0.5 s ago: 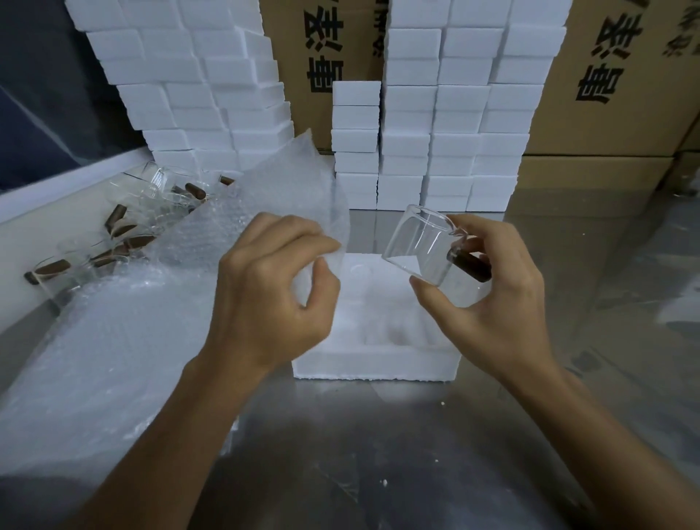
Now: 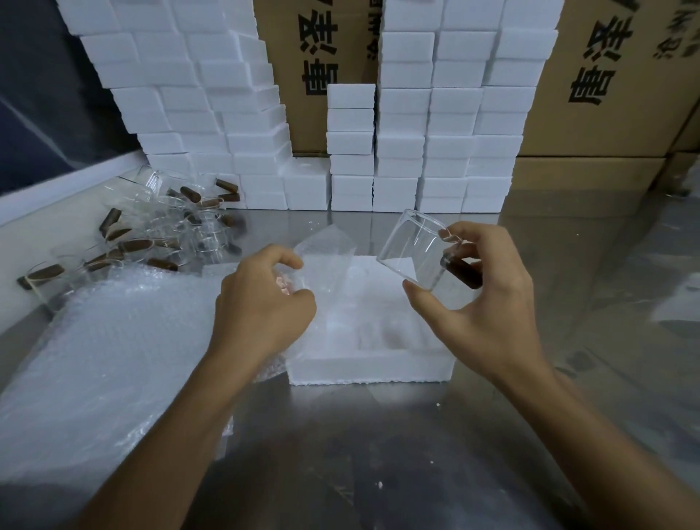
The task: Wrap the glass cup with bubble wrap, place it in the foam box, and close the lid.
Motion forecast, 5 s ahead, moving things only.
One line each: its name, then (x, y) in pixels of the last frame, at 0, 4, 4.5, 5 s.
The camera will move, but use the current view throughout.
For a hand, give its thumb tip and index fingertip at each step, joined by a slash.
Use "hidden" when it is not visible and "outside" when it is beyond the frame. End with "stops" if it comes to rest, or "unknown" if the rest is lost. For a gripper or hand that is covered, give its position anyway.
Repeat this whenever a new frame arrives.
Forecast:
glass cup with wooden handle: (417, 250) (350, 285) (350, 286) (319, 288)
clear bubble wrap bag: (312, 279) (426, 313) (414, 302) (366, 290)
left hand: (298, 290)/(305, 260) (371, 264)/(358, 249) (382, 276)/(350, 236) (336, 259)/(335, 246)

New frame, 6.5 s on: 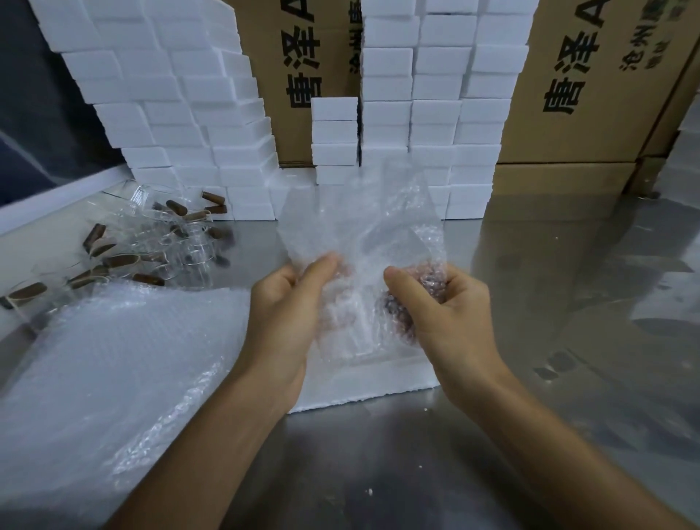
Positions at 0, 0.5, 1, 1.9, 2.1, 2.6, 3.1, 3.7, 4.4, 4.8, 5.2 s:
glass cup with wooden handle: (352, 315) (322, 316) (334, 324) (376, 318) (379, 320) (374, 326) (357, 321) (344, 319) (333, 310) (360, 294) (370, 303)
clear bubble wrap bag: (361, 262) (340, 263) (330, 280) (374, 293) (385, 298) (385, 304) (369, 298) (344, 316) (343, 310) (364, 292) (376, 299)
left hand: (338, 257)/(349, 257) (288, 237)/(317, 247) (302, 236)/(327, 235) (336, 277)/(336, 255) (370, 293)/(361, 273) (419, 335)/(409, 322) (383, 293)/(366, 286) (396, 341)/(356, 271) (357, 276)/(333, 271) (322, 260)/(357, 270) (356, 306)/(362, 262)
right hand: (390, 270)/(398, 296) (400, 264)/(424, 230) (369, 275)/(374, 323) (424, 257)/(449, 307) (425, 254)/(442, 303) (420, 257)/(423, 305) (384, 268)/(385, 264) (374, 371)/(361, 354) (325, 348)/(347, 275) (350, 337)/(365, 294) (373, 334)/(359, 299)

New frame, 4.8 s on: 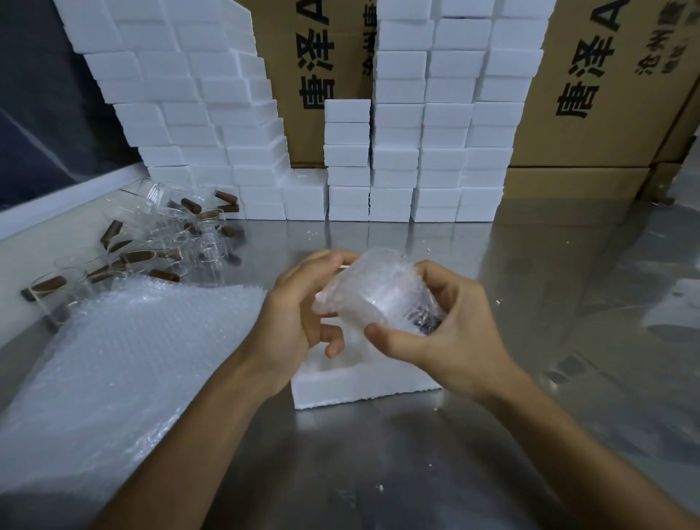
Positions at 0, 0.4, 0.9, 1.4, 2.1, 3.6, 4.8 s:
glass cup with wooden handle: (375, 293) (384, 302) (365, 272) (368, 274) (341, 316) (345, 317) (352, 309)
clear bubble wrap bag: (378, 292) (391, 299) (373, 267) (377, 272) (351, 312) (356, 315) (360, 309)
left hand: (339, 259)/(372, 270) (372, 305)/(377, 262) (364, 293)/(346, 239) (373, 318)/(344, 239) (370, 332)/(351, 294) (366, 332)/(344, 283) (309, 269)/(292, 266)
right hand: (365, 335)/(380, 293) (387, 333)/(373, 299) (431, 254)/(410, 249) (436, 262)/(422, 249) (390, 305)/(385, 285) (409, 311)/(400, 300) (429, 282)/(429, 267)

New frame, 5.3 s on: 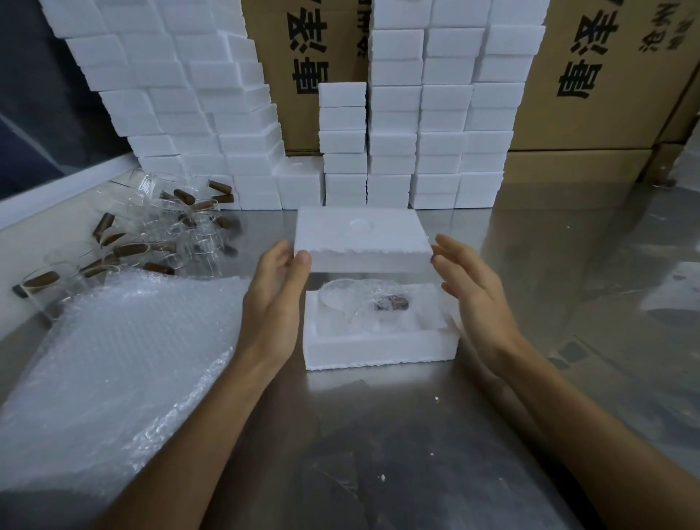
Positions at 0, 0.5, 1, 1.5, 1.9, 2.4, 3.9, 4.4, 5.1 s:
white foam box base: (380, 331) (380, 331) (380, 331) (380, 331) (380, 331) (380, 331) (380, 331) (372, 352) (376, 335)
white foam box lid: (361, 237) (378, 264) (380, 290) (381, 292) (373, 288) (375, 288) (374, 289) (376, 291) (387, 281)
left hand: (308, 247)/(293, 235) (292, 243)/(281, 223) (315, 285)/(317, 267) (310, 280)/(314, 280) (299, 259)/(303, 286) (313, 261)/(325, 271) (292, 279)/(316, 255) (318, 278)/(309, 314) (345, 277)/(340, 276)
right hand: (434, 261)/(432, 235) (468, 247)/(447, 230) (445, 275)/(435, 256) (443, 264)/(428, 257) (433, 255)/(420, 251) (418, 271)/(436, 233) (420, 278)/(423, 247) (411, 285)/(414, 245) (427, 285)/(422, 263)

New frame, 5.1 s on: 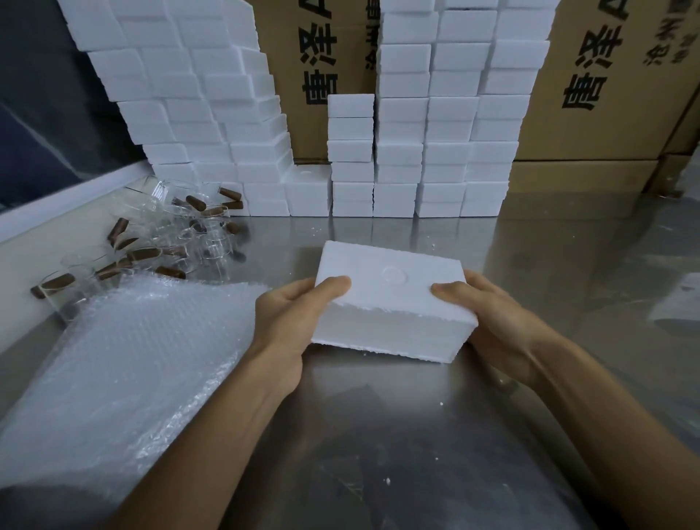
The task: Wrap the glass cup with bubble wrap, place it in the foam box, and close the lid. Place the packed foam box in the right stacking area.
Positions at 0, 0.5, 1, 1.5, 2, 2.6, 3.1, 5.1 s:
white foam box base: (385, 339) (349, 312) (344, 322) (381, 288) (353, 134) hidden hidden (354, 84)
white foam box lid: (394, 287) (358, 268) (334, 273) (379, 241) (355, 92) hidden hidden (354, 58)
left hand: (353, 283)/(348, 282) (347, 263)/(316, 264) (323, 259)/(326, 274) (330, 272)/(339, 292) (365, 333)/(352, 333) unknown
right hand: (433, 292)/(428, 271) (390, 292)/(398, 276) (365, 368)/(353, 278) (395, 313)/(413, 236) (364, 165)/(370, 92) unknown

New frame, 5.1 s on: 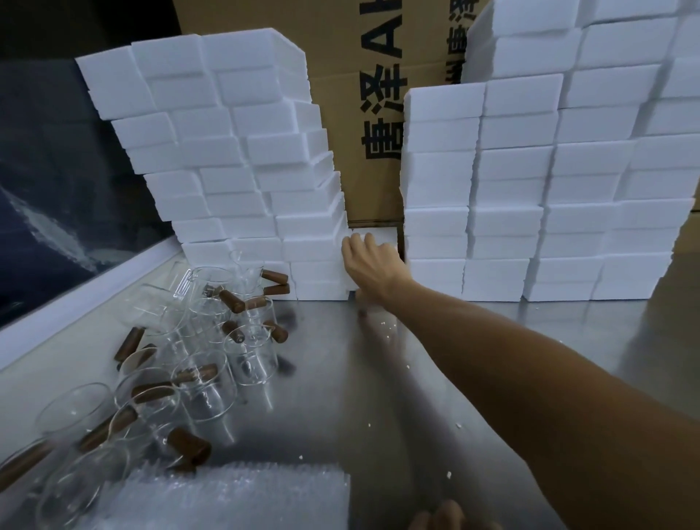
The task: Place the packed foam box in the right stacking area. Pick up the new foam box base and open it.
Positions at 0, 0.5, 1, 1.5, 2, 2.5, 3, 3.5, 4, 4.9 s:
white foam box lid: hidden hidden hidden (538, 451) (561, 527) outside (591, 522) (556, 522) (528, 495) (528, 495)

